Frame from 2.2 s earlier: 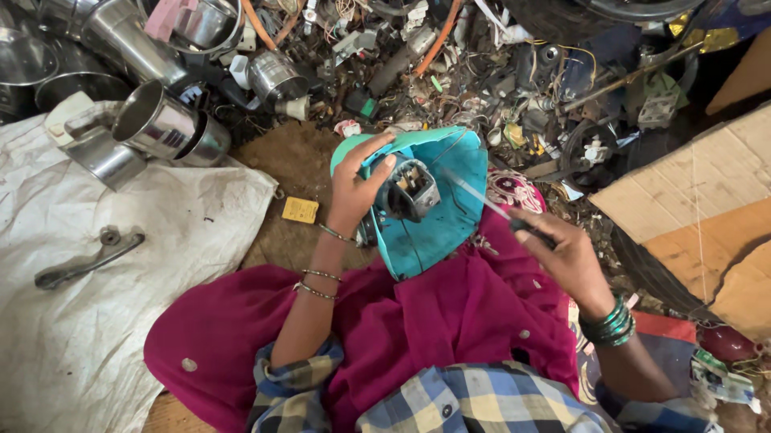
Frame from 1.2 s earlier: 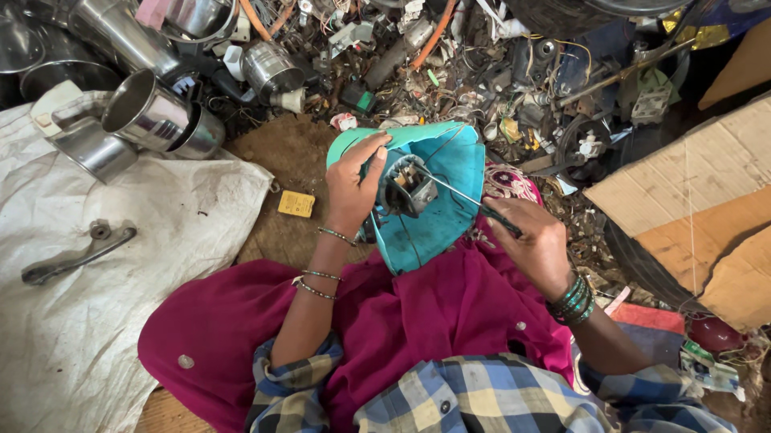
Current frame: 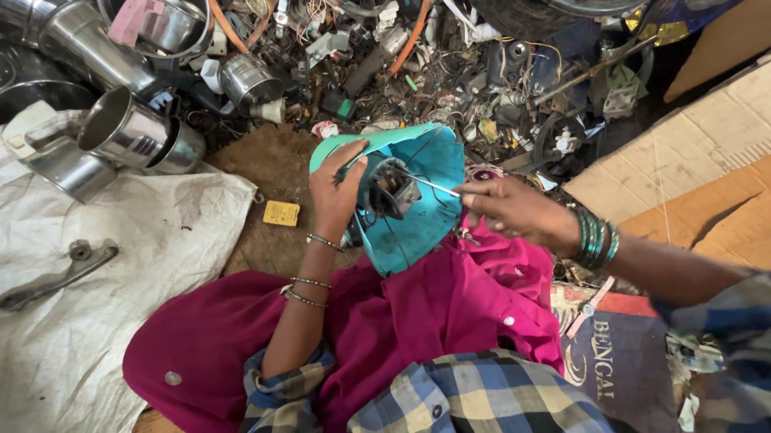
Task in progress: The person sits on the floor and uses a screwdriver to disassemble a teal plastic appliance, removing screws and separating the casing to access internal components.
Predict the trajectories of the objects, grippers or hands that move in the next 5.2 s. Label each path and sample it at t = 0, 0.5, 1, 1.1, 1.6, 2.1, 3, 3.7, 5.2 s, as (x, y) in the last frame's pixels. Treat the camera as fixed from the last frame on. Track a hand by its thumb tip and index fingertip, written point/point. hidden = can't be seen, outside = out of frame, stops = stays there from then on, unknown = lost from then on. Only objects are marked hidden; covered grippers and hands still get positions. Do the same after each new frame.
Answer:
black-handled screwdriver: (455, 194) (455, 180) (453, 181) (453, 181) (443, 182) (457, 192) hidden (468, 217) (447, 206)
right hand: (469, 201)/(451, 192) (463, 185)/(450, 183) (463, 185)/(453, 184) (466, 187)/(457, 182) (479, 195)/(447, 177) (466, 195)/(456, 192) (672, 197)/(689, 165) (489, 232)/(479, 208) (472, 226)/(455, 209)

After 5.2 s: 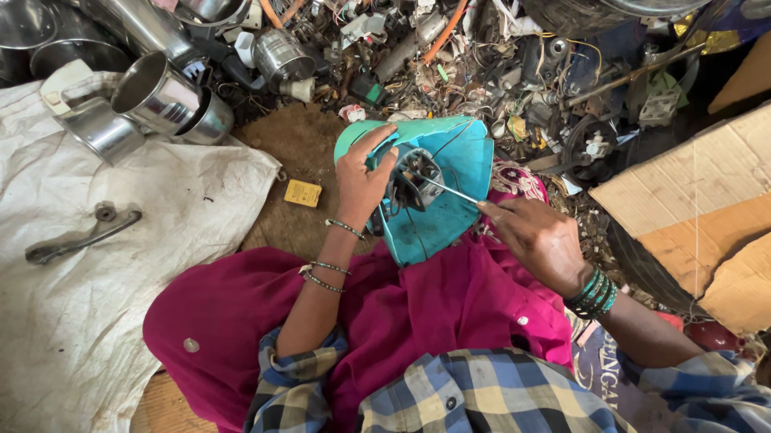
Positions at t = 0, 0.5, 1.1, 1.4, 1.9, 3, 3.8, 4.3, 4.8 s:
black-handled screwdriver: (475, 201) (475, 202) (475, 201) (475, 202) (472, 202) (472, 187) (494, 184) (488, 192) (487, 193)
right hand: (498, 224)/(483, 204) (495, 228)/(479, 206) (500, 230)/(479, 206) (500, 230)/(478, 205) (501, 242)/(480, 207) (491, 207)/(475, 186) (502, 196)/(492, 175) (497, 201)/(486, 186) (497, 204)/(485, 189)

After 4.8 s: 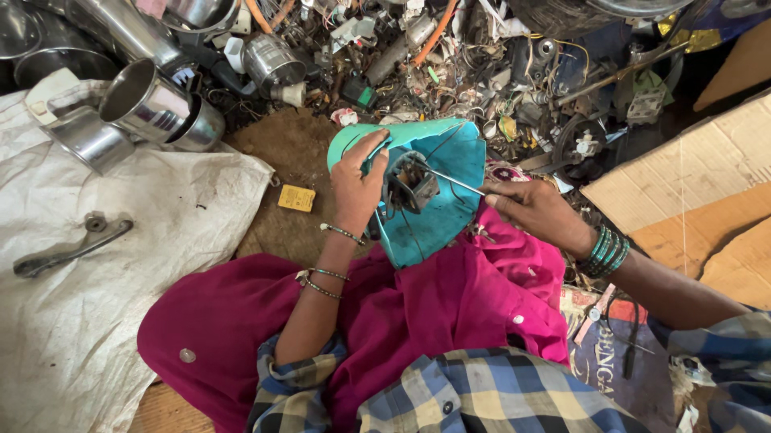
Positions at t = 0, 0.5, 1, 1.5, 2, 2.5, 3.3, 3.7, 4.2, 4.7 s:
black-handled screwdriver: (479, 192) (478, 193) (479, 180) (476, 176) (462, 180) (493, 184) (471, 206) (469, 207) (470, 206) (478, 195)
right hand: (490, 202)/(477, 188) (489, 201)/(478, 189) (489, 188)/(480, 175) (483, 187)/(487, 180) (482, 191)/(468, 169) (501, 201)/(498, 179) (484, 219)/(473, 203) (482, 220)/(471, 203) (483, 218)/(471, 203) (487, 202)/(474, 182)

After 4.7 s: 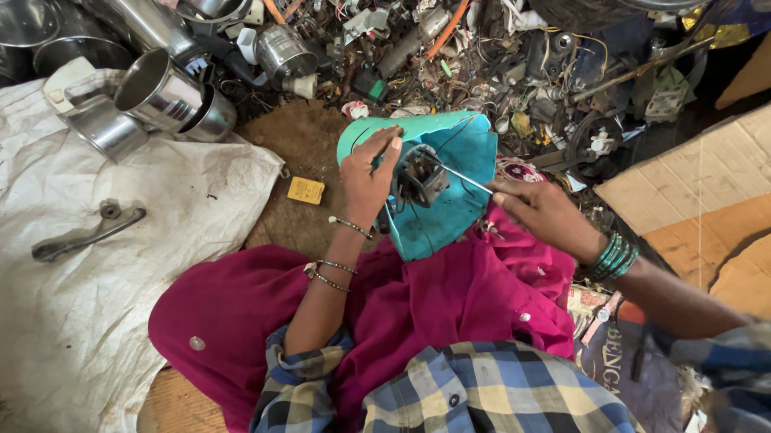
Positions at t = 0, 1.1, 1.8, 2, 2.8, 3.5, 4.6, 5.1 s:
teal plastic mixer base with motor: (422, 179) (395, 137) (373, 96) (362, 89) (274, 99) (300, 115) (293, 117) (292, 113)
black-handled screwdriver: (487, 190) (479, 183) (456, 144) (450, 135) (407, 192) (405, 187) (368, 157) (403, 172)
left hand: (398, 142)/(397, 130) (305, 102)/(314, 103) (411, 163)/(389, 119) (390, 160)/(378, 154) (263, 119)/(247, 126) (275, 127)/(268, 138) (288, 125)/(282, 127) (305, 177)/(277, 158)
right hand: (496, 197)/(483, 177) (463, 183)/(465, 167) (437, 138)/(443, 128) (429, 132)/(439, 117) (407, 206)/(412, 188) (409, 202)/(411, 185) (370, 174)/(368, 162) (401, 183)/(400, 174)

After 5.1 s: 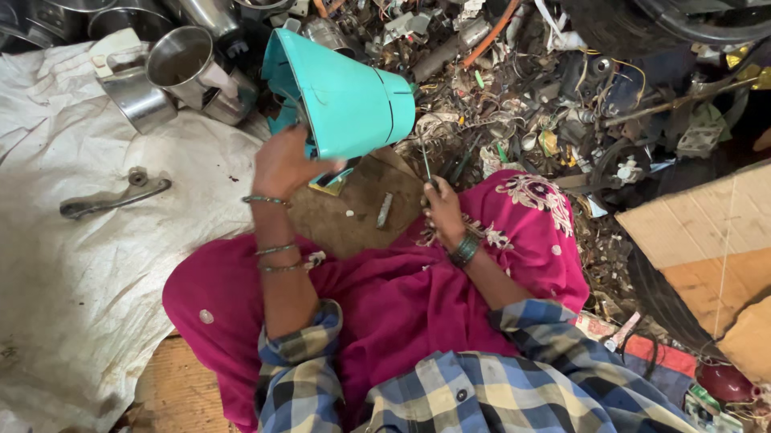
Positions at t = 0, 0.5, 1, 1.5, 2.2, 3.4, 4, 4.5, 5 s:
teal plastic mixer base with motor: (339, 102) (338, 100) (336, 101) (365, 131) (352, 120) (359, 110) (353, 106) (355, 100) (350, 119)
black-handled screwdriver: (430, 176) (427, 173) (424, 177) (431, 190) (426, 178) (426, 177) (423, 166) (422, 166) (454, 178)
left hand: (341, 165)/(316, 143) (341, 171)/(312, 167) (364, 137)/(343, 151) (423, 188)/(404, 182) (398, 159)/(388, 148) (357, 98)/(332, 92) (365, 91)/(326, 83) (373, 123)/(332, 94) (323, 151)/(284, 118)
right hand: (427, 186)/(426, 178) (424, 185)/(423, 178) (422, 188)/(426, 177) (425, 191)/(422, 185) (425, 189)/(425, 180) (428, 201)/(431, 179) (422, 197)/(430, 164) (422, 189)/(428, 162) (437, 189)/(452, 172)

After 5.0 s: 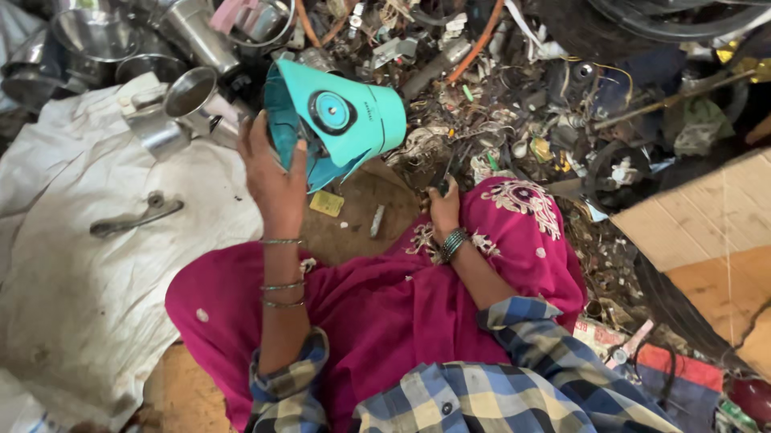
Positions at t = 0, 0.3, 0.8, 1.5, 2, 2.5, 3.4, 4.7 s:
teal plastic mixer base with motor: (334, 120) (337, 113) (337, 113) (337, 113) (337, 113) (337, 114) (330, 104) (333, 108)
black-handled screwdriver: (447, 180) (443, 180) (440, 180) (441, 187) (440, 184) (443, 181) (435, 185) (402, 157)
left hand: (301, 147)/(263, 116) (303, 205)/(289, 187) (326, 217)/(316, 191) outside (251, 139)/(237, 123) (376, 164)/(354, 160) (332, 126)/(330, 143) (342, 138)/(340, 155)
right hand: (429, 190)/(446, 175) (427, 193)/(436, 171) (427, 190)/(431, 172) (426, 193)/(429, 176) (424, 193)/(428, 177) (428, 190)/(443, 175) (422, 195)/(427, 180) (409, 189)/(412, 171)

